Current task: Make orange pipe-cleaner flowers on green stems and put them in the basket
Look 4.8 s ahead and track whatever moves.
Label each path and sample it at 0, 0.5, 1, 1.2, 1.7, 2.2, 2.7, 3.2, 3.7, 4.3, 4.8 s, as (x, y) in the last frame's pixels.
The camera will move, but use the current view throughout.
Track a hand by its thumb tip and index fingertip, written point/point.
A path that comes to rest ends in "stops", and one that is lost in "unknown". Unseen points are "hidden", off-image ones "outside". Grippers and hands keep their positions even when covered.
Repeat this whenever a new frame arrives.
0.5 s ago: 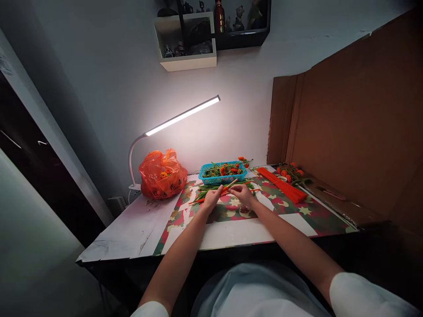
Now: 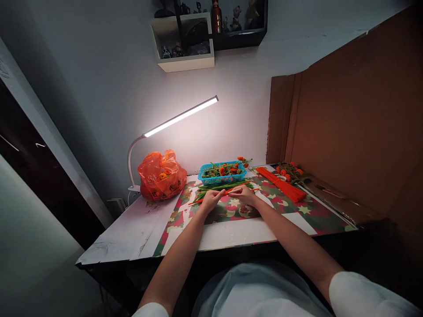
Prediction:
stick wrapped with orange pipe cleaner: (227, 191) (229, 199) (229, 202) (229, 201) (228, 198) (227, 193) (226, 191) (225, 190) (224, 187) (227, 190) (230, 198)
left hand: (226, 190)/(216, 200) (227, 196)/(219, 205) (230, 199)/(217, 206) (229, 197)/(218, 206) (228, 196)/(220, 205) (228, 193)/(218, 203) (225, 188)/(219, 201) (223, 187)/(217, 200) (220, 183)/(214, 197) (224, 188)/(215, 197) (228, 197)/(217, 204)
right hand: (228, 196)/(229, 198) (230, 200)/(234, 203) (231, 201)/(234, 203) (231, 200)/(234, 202) (229, 194)/(233, 199) (230, 191)/(233, 194) (230, 190)/(232, 194) (228, 191)/(228, 195) (227, 189)/(224, 189) (228, 192)/(229, 195) (229, 199)/(233, 202)

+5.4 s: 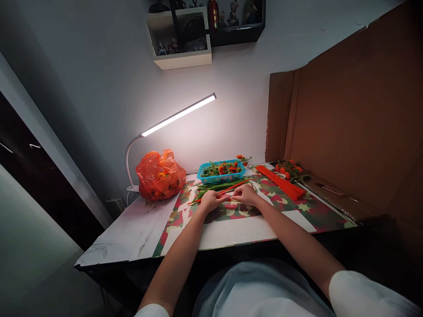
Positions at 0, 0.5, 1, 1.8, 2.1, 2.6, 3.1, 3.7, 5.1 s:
stick wrapped with orange pipe cleaner: (229, 198) (227, 195) (226, 191) (225, 189) (224, 185) (225, 187) (228, 196) (228, 195) (226, 190)
left hand: (229, 196)/(217, 204) (228, 194)/(218, 203) (227, 189)/(218, 201) (223, 186)/(215, 198) (220, 184)/(213, 196) (222, 185)/(213, 195) (228, 194)/(216, 202) (229, 195)/(217, 203) (225, 187)/(217, 199)
right hand: (231, 197)/(234, 199) (230, 194)/(233, 197) (231, 188)/(233, 193) (229, 186)/(226, 189) (227, 187)/(224, 186) (229, 187)/(230, 190) (231, 196)/(234, 197) (231, 191)/(234, 195) (232, 188)/(234, 193)

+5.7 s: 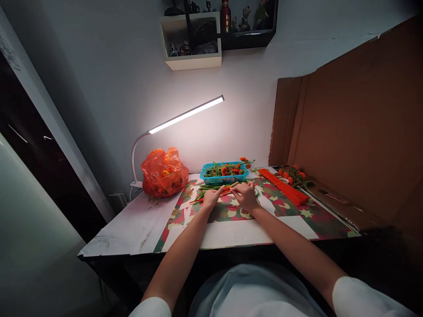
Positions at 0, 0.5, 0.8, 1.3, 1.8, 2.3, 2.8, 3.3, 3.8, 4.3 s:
stick wrapped with orange pipe cleaner: (227, 189) (227, 191) (229, 199) (229, 199) (229, 195) (228, 193) (229, 193) (226, 192) (226, 190) (228, 195)
left hand: (224, 185)/(215, 197) (221, 188)/(213, 195) (222, 194)/(216, 201) (221, 194)/(219, 202) (222, 192)/(218, 201) (220, 191)/(218, 200) (221, 189)/(219, 198) (218, 190)/(217, 199) (217, 189)/(213, 196) (220, 191)/(214, 198)
right hand: (232, 189)/(232, 193) (231, 193)/(233, 196) (233, 200)/(237, 202) (234, 198)/(237, 201) (234, 190)/(235, 195) (234, 190)/(235, 195) (234, 190)/(235, 195) (232, 191)/(229, 192) (230, 191)/(228, 192) (232, 198)/(235, 201)

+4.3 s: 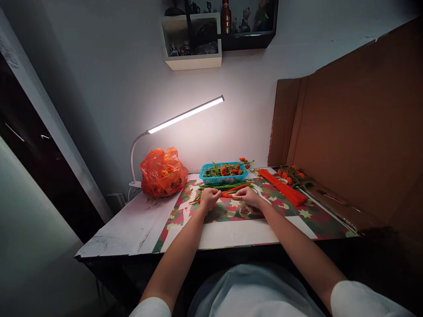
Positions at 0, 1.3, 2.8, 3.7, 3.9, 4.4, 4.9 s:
right hand: (232, 198)/(234, 201) (232, 197)/(236, 199) (233, 191)/(233, 195) (232, 190)/(232, 191) (232, 191)/(233, 191) (234, 197)/(235, 198) (235, 200)/(236, 202)

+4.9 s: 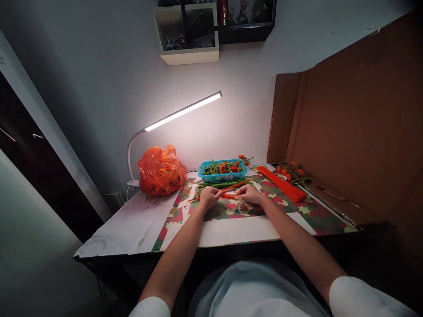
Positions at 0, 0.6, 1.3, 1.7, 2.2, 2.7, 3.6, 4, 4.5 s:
stick wrapped with orange pipe cleaner: (229, 196) (229, 195) (229, 190) (228, 185) (230, 187) (231, 194) (230, 187) (229, 185) (232, 194)
left hand: (220, 192)/(216, 200) (219, 191)/(217, 200) (228, 192)/(218, 199) (228, 187)/(218, 196) (226, 186)/(215, 195) (228, 193)/(215, 199) (227, 186)/(216, 197) (226, 183)/(216, 194) (229, 193)/(215, 198)
right hand: (234, 198)/(236, 200) (234, 194)/(237, 195) (238, 184)/(238, 188) (237, 181)/(236, 185) (235, 187)/(235, 190) (237, 195)/(240, 195) (237, 183)/(236, 187) (234, 183)/(234, 184) (240, 195)/(240, 197)

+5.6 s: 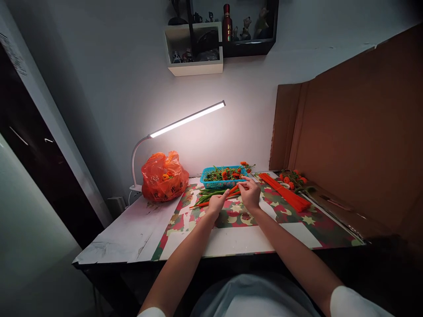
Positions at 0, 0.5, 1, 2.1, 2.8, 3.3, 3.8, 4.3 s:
stick wrapped with orange pipe cleaner: (232, 190) (233, 187) (238, 191) (233, 192) (233, 195) (226, 187) (224, 192) (224, 199)
left hand: (229, 189)/(221, 202) (230, 187)/(225, 201) (234, 193)/(226, 206) (236, 203)/(235, 200) (235, 206)/(234, 203) (213, 184)/(213, 184) (211, 182)/(212, 181) (215, 184)/(215, 184)
right hand: (239, 183)/(237, 185) (238, 182)/(242, 182) (240, 186)/(244, 184) (233, 184)/(233, 180) (233, 185)/(234, 182) (240, 190)/(241, 190) (236, 195)/(234, 203) (231, 210)/(233, 215)

